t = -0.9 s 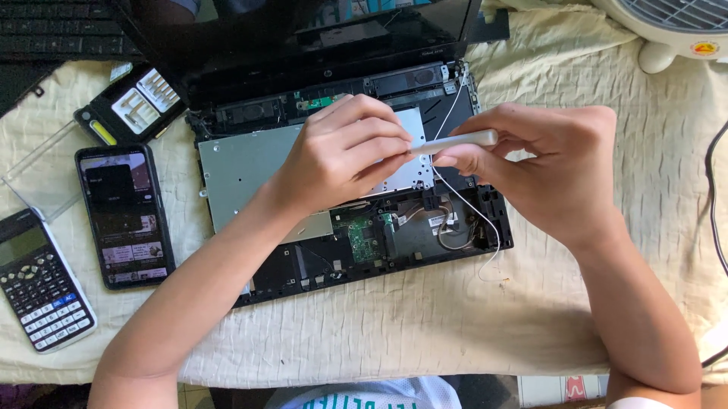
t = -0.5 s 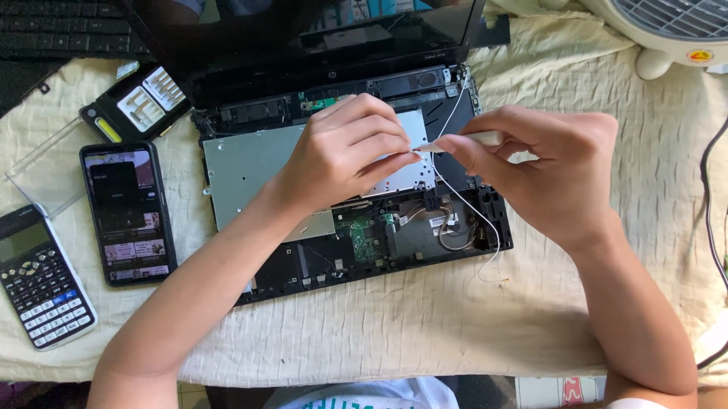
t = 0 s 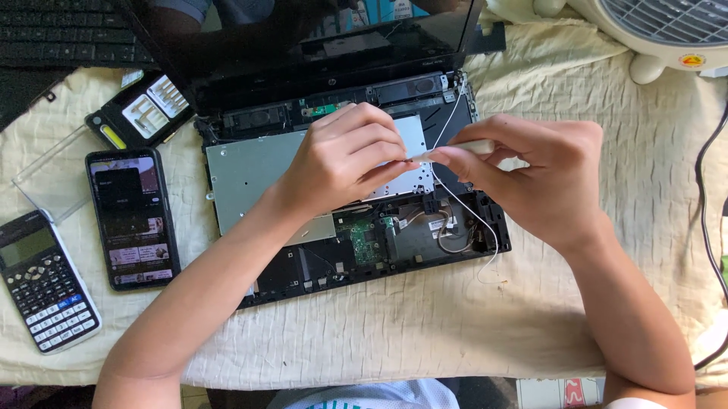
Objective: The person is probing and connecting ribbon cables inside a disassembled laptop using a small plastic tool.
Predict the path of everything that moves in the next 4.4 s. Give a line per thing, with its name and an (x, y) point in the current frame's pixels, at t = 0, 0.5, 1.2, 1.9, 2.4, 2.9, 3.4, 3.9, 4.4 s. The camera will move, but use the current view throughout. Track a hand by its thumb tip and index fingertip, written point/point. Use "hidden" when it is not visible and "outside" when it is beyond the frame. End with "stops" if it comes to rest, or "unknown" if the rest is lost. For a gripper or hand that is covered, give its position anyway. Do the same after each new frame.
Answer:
slim white precision screwdriver: (455, 151) (449, 160) (451, 155) (462, 153) (459, 165) (456, 181) (458, 177) (456, 174) (459, 171)
left hand: (420, 166)/(405, 155) (416, 157)/(398, 156) (414, 152)/(396, 148) (427, 183)/(401, 149) (420, 196)/(396, 174) (416, 198)/(394, 176) (415, 199)/(395, 174) (417, 197)/(393, 174) (422, 202)/(393, 175)
right hand: (435, 157)/(455, 154) (420, 169)/(441, 162) (418, 163)/(436, 156) (435, 147)/(453, 155) (431, 171)/(449, 169) (430, 192)/(452, 192) (436, 187)/(450, 187) (431, 185)/(451, 183) (433, 181)/(453, 177)

